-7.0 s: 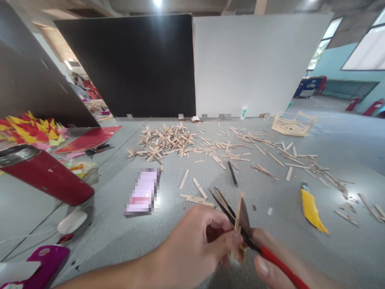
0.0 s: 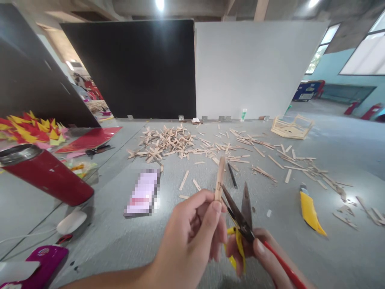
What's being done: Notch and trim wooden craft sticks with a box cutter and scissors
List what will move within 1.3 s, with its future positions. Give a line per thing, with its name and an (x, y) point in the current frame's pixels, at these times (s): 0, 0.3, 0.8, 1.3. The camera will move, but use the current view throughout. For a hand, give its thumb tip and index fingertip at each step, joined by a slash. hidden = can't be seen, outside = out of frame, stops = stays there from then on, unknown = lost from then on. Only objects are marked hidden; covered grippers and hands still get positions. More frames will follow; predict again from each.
wooden craft stick: (219, 189) (209, 178) (206, 172) (199, 165)
scissors with red and yellow handles: (249, 236) (240, 226) (231, 226) (231, 226)
left hand: (229, 199)/(227, 220) (222, 187)/(217, 196) (205, 179)/(203, 199) (195, 170)/(196, 188)
right hand: (250, 229)/(232, 246) (231, 230)/(245, 233) (246, 206)/(238, 208) (245, 239)/(235, 226)

